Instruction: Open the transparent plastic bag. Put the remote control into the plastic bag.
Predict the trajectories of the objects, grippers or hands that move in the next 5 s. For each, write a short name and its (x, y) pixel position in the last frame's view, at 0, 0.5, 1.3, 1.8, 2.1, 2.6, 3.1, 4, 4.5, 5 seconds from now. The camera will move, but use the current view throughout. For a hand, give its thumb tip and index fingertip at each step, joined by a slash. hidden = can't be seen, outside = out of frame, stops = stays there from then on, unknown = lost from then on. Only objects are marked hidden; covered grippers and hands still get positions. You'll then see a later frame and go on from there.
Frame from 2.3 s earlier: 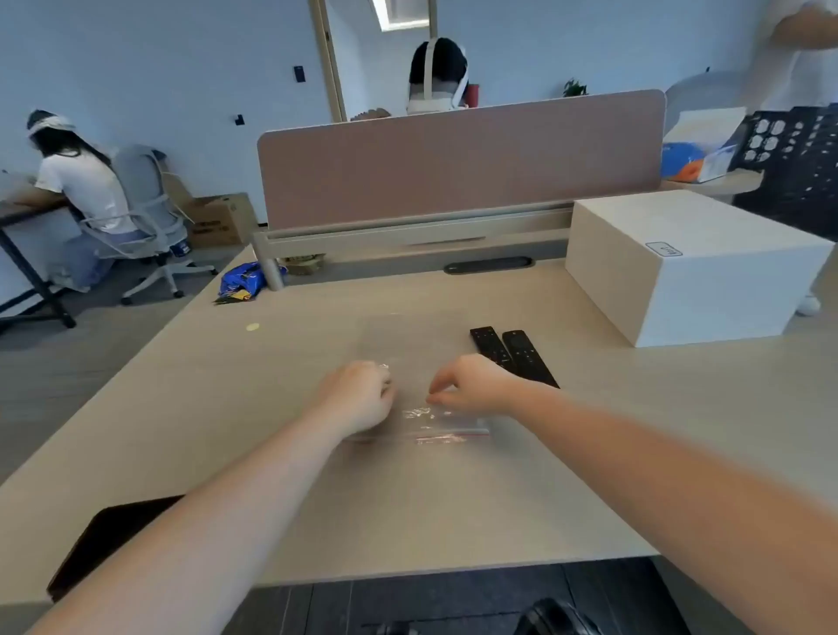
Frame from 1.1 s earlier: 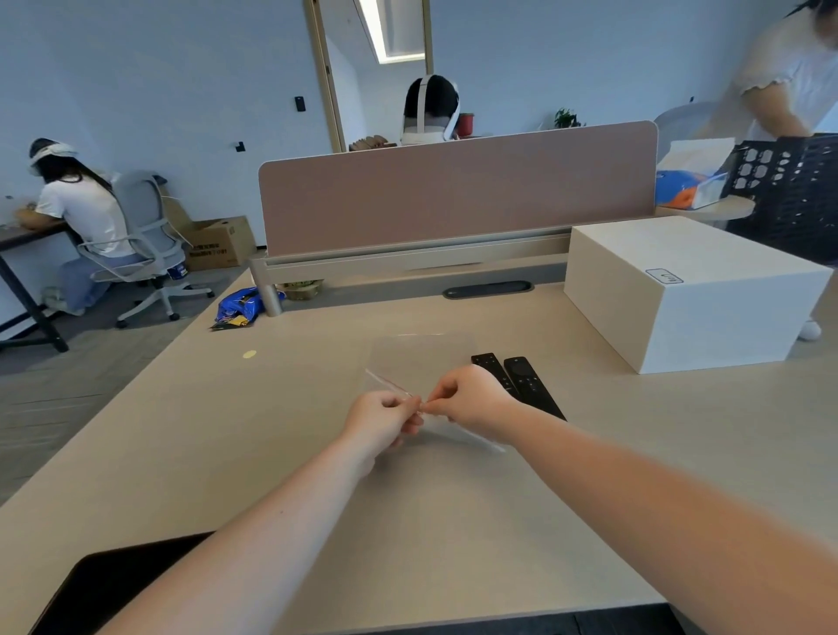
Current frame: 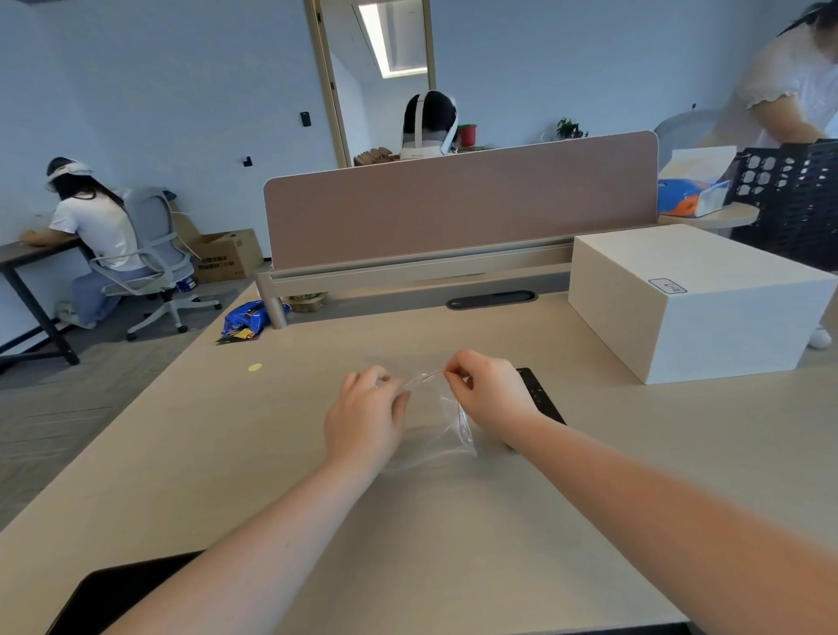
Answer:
transparent zip plastic bag: (427, 412) (412, 403) (425, 406) (429, 404) (434, 392) (433, 403) (428, 402) (436, 413) (437, 421) (426, 409)
black remote control: hidden (502, 405) (499, 349) (450, 408) (473, 415) (410, 395) (400, 394) stops
black remote control: (540, 395) (540, 395) (540, 395) (540, 395) (540, 395) (540, 395) (540, 395) (540, 403) (471, 485) (440, 431)
left hand: (406, 391)/(402, 387) (376, 384)/(370, 413) (389, 401)/(380, 426) (381, 399)/(392, 407) (389, 381)/(389, 403) (408, 403)/(414, 416) (404, 407)/(407, 422) (408, 407)/(404, 426) (404, 406)/(393, 438) (405, 405)/(395, 433)
right hand: (453, 369)/(450, 372) (510, 385)/(506, 389) (513, 369)/(513, 366) (484, 418)/(477, 415) (496, 428)/(496, 441) (418, 407)/(420, 421) (423, 428)/(423, 432) (549, 414)/(552, 400) (483, 479)/(481, 464) (455, 430)/(463, 441)

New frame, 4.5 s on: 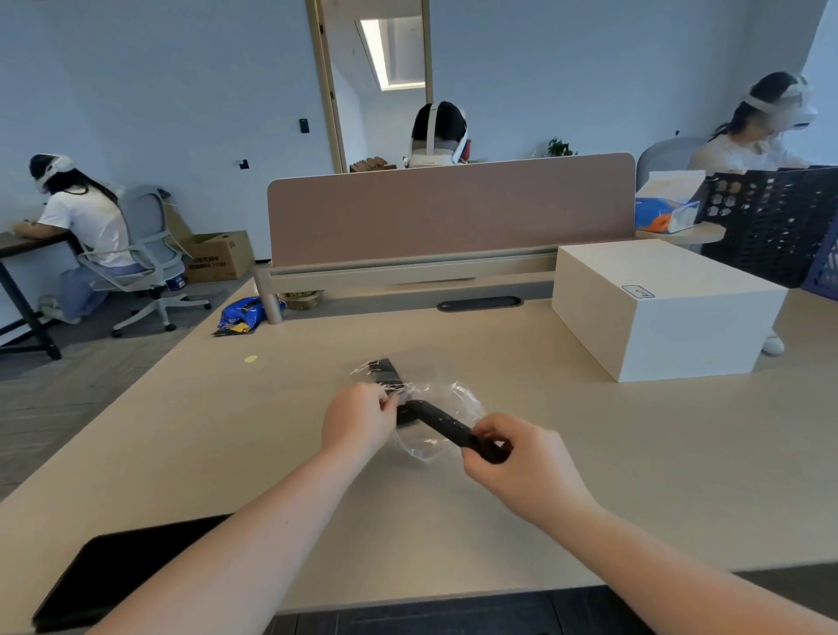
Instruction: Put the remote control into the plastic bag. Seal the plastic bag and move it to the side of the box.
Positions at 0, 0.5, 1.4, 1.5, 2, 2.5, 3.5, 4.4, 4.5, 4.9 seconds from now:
transparent zip plastic bag: (426, 406) (418, 395) (412, 392) stops
black remote control: (456, 431) (432, 404) (409, 382) (407, 381) (404, 375) (407, 378) (404, 386) stops
left hand: (396, 392)/(384, 421) (397, 390)/(387, 416) (387, 392)/(379, 414) (385, 394)/(378, 413) (379, 403)/(384, 408) (371, 428)/(379, 431) (349, 466)/(365, 443) (372, 433)/(369, 443) (374, 435)/(371, 443) (376, 433)/(376, 438)
right hand: (466, 452)/(465, 440) (443, 415)/(449, 425) (432, 415)/(430, 411) (433, 417)/(429, 416) (456, 398)/(445, 399) (491, 411)/(486, 413) (392, 456)/(383, 432) (394, 448)/(407, 459) (395, 443)/(407, 458) (406, 445)/(414, 455)

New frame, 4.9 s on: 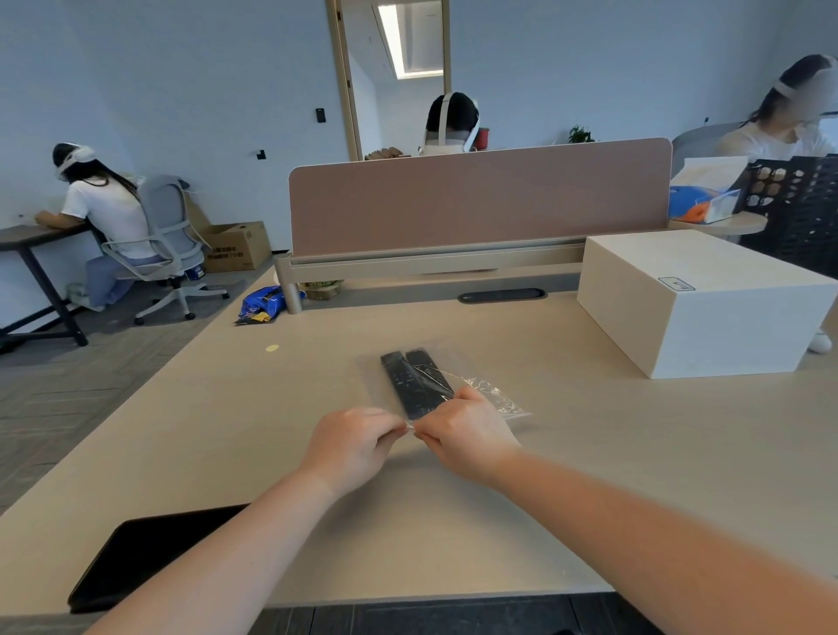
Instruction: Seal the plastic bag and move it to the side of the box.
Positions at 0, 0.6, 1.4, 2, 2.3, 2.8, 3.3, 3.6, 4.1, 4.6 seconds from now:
transparent zip plastic bag: (435, 389) (434, 390) (424, 391) (429, 390) (434, 392) (429, 395) (437, 409) (434, 414) (506, 371) (542, 334)
black remote control: (405, 384) (404, 384) (404, 385) (407, 385) (406, 385) (408, 384) (407, 383) (406, 383) (480, 351) (526, 320)
black remote control: (431, 378) (430, 379) (431, 379) (433, 378) (432, 377) (433, 378) (433, 378) (434, 380) (505, 349) (550, 321)
left hand: (402, 425)/(402, 431) (396, 430)/(397, 438) (380, 430)/(387, 437) (386, 429)/(387, 437) (390, 434)/(391, 444) (394, 457)/(397, 427) (353, 401)/(334, 431) (355, 397)/(352, 410) (435, 359)/(431, 370) (468, 344)/(463, 351)
right hand: (432, 438)/(440, 448) (426, 436)/(441, 450) (481, 425)/(488, 438) (518, 420)/(525, 434) (564, 461)/(550, 447) (556, 405)/(518, 383) (491, 336)/(498, 355) (464, 366)/(466, 371) (537, 329)/(535, 333) (582, 298)/(575, 306)

